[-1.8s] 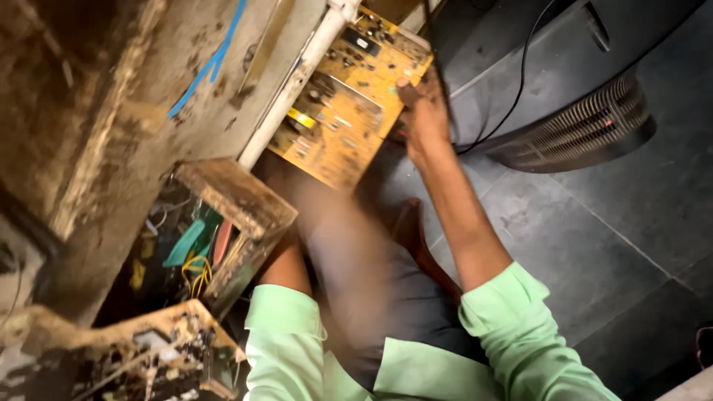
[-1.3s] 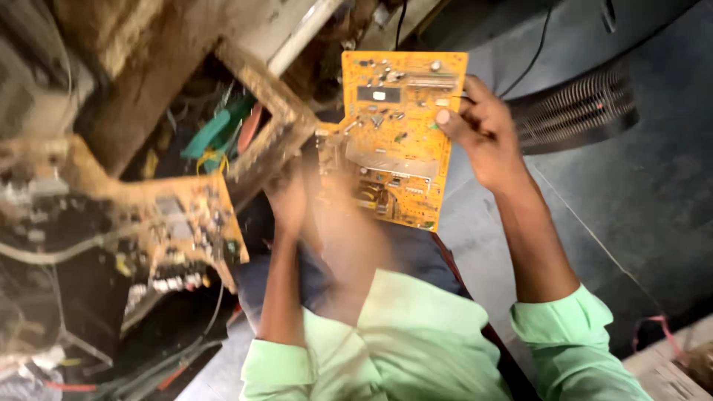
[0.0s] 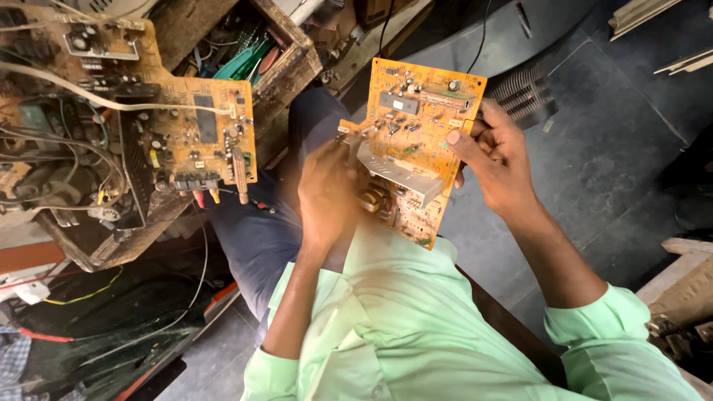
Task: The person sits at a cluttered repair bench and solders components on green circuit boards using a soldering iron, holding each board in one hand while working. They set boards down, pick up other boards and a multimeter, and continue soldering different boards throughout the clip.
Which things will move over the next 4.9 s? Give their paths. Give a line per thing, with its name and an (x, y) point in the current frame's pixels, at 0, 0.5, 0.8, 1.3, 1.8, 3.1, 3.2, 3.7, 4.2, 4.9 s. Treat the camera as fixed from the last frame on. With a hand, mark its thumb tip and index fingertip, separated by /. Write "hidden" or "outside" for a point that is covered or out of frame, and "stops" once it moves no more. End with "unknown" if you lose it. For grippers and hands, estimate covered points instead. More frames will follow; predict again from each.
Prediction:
orange circuit board with silver heat sink: (414, 150) (410, 147) (411, 152) (406, 170) (411, 172) (399, 171) (399, 171) (403, 162) (406, 170) (403, 156)
left hand: (349, 171)/(348, 158) (350, 174)/(339, 159) (357, 191)/(349, 185) (359, 194)/(347, 194) (354, 183)/(342, 187) (341, 183)/(334, 185) (341, 185)/(334, 187) (350, 191)/(337, 193) (354, 193)/(336, 198) (350, 188)/(338, 190)
right hand: (452, 135)/(450, 107) (456, 135)/(447, 119) (429, 148)/(446, 102) (435, 129)/(428, 119) (415, 142)/(422, 123) (404, 163)/(402, 147) (411, 155)/(406, 146) (446, 124)/(428, 129) (440, 124)/(420, 128) (437, 131)/(419, 129)

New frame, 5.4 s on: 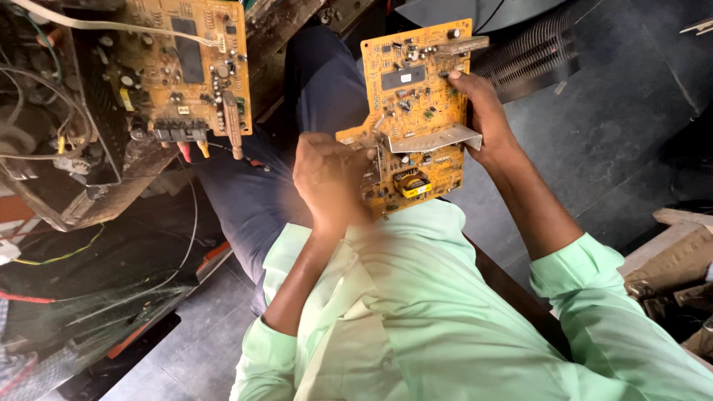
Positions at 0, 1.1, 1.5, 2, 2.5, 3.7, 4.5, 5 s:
orange circuit board with silver heat sink: (417, 120) (422, 106) (420, 106) (417, 107) (416, 136) (339, 158) (351, 155) (359, 157)
left hand: (369, 153)/(347, 155) (381, 163)/(357, 162) (377, 161)/(349, 159) (356, 143)/(339, 135) (387, 137)/(385, 124) (317, 143)/(318, 127) (336, 147)/(341, 128) (341, 160)/(349, 127)
right hand: (461, 75)/(444, 77) (426, 113)/(453, 58) (424, 111)/(453, 55) (431, 102)/(454, 54) (436, 129)/(435, 92) outside outside unknown

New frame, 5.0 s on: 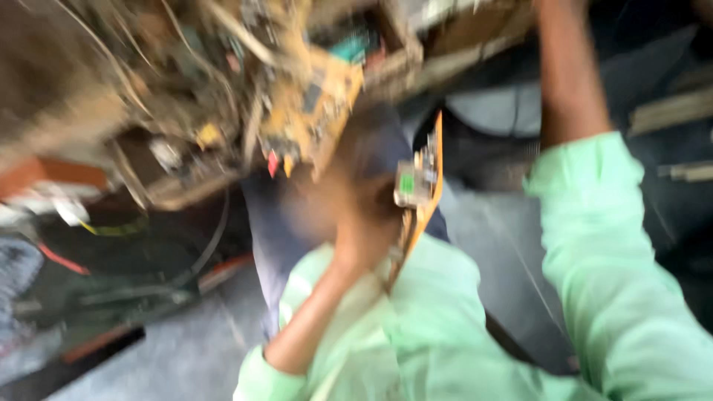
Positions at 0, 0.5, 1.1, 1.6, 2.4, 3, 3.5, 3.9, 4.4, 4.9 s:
orange circuit board with silver heat sink: (420, 206) (363, 184) (343, 197) stops
left hand: (403, 205)/(418, 180) (365, 207)/(354, 182) (335, 211)/(313, 184) (333, 214)/(311, 186) (343, 218)/(311, 187) (347, 221)/(307, 187) (351, 218)/(313, 186) (335, 206)/(316, 181) (342, 209)/(318, 183) (353, 219)/(315, 187)

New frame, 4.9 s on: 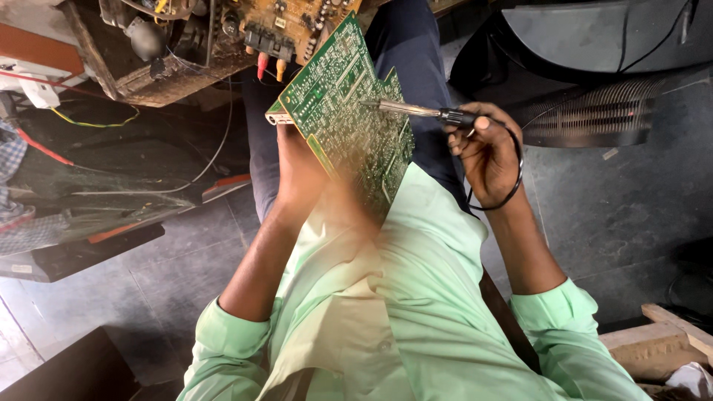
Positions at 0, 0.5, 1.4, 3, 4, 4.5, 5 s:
orange circuit board with silver heat sink: (349, 120) (348, 120) (349, 119) (404, 143) (413, 133) (524, 83) outside
black-handled soldering iron: (443, 115) (440, 116) (445, 117) outside hidden hidden hidden
left hand: (355, 146)/(315, 103) (357, 146)/(315, 101) (355, 147)/(319, 105) (390, 102)/(408, 65) (389, 95)/(393, 71) (458, 96)/(459, 83) (412, 144)/(410, 148)
right hand: (482, 119)/(463, 111) (478, 121)/(461, 114) (483, 119)/(467, 113) outside unknown

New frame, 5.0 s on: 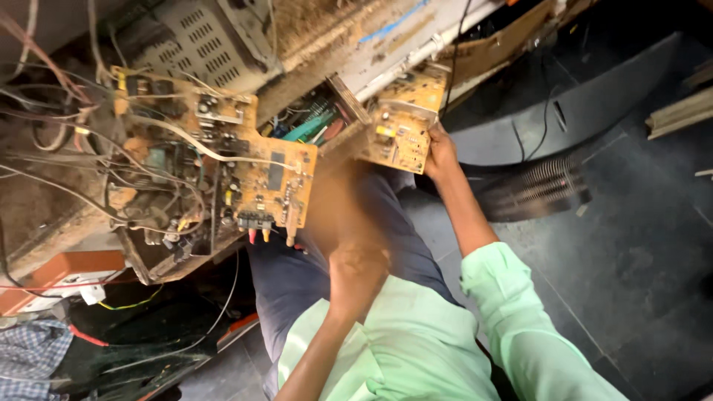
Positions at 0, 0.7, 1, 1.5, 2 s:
left hand: (383, 259)/(382, 263) (375, 236)/(375, 229) (371, 236)/(371, 233) (354, 253)/(352, 241) (348, 255)/(341, 245)
right hand: (428, 121)/(419, 107) (396, 23)/(395, 22) (398, 103)/(399, 110) (367, 242)/(368, 238) (358, 248)/(356, 242)

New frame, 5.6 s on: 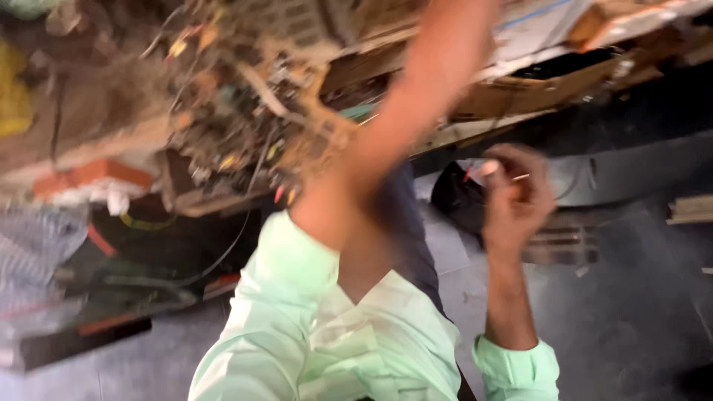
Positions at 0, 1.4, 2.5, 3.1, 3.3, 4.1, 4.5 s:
wired TV main board with black heat sink: (262, 111) (262, 111) (206, 158) (73, 150) (67, 147) (70, 71) (78, 72)
black power plug with red-taped cord: (80, 209) (74, 236) hidden hidden hidden hidden hidden
right hand: (485, 166)/(494, 155) (419, 73)/(419, 69) (307, 242)/(295, 189) (343, 153)/(342, 104) outside (596, 27)/(602, 1) (275, 127)/(263, 88)

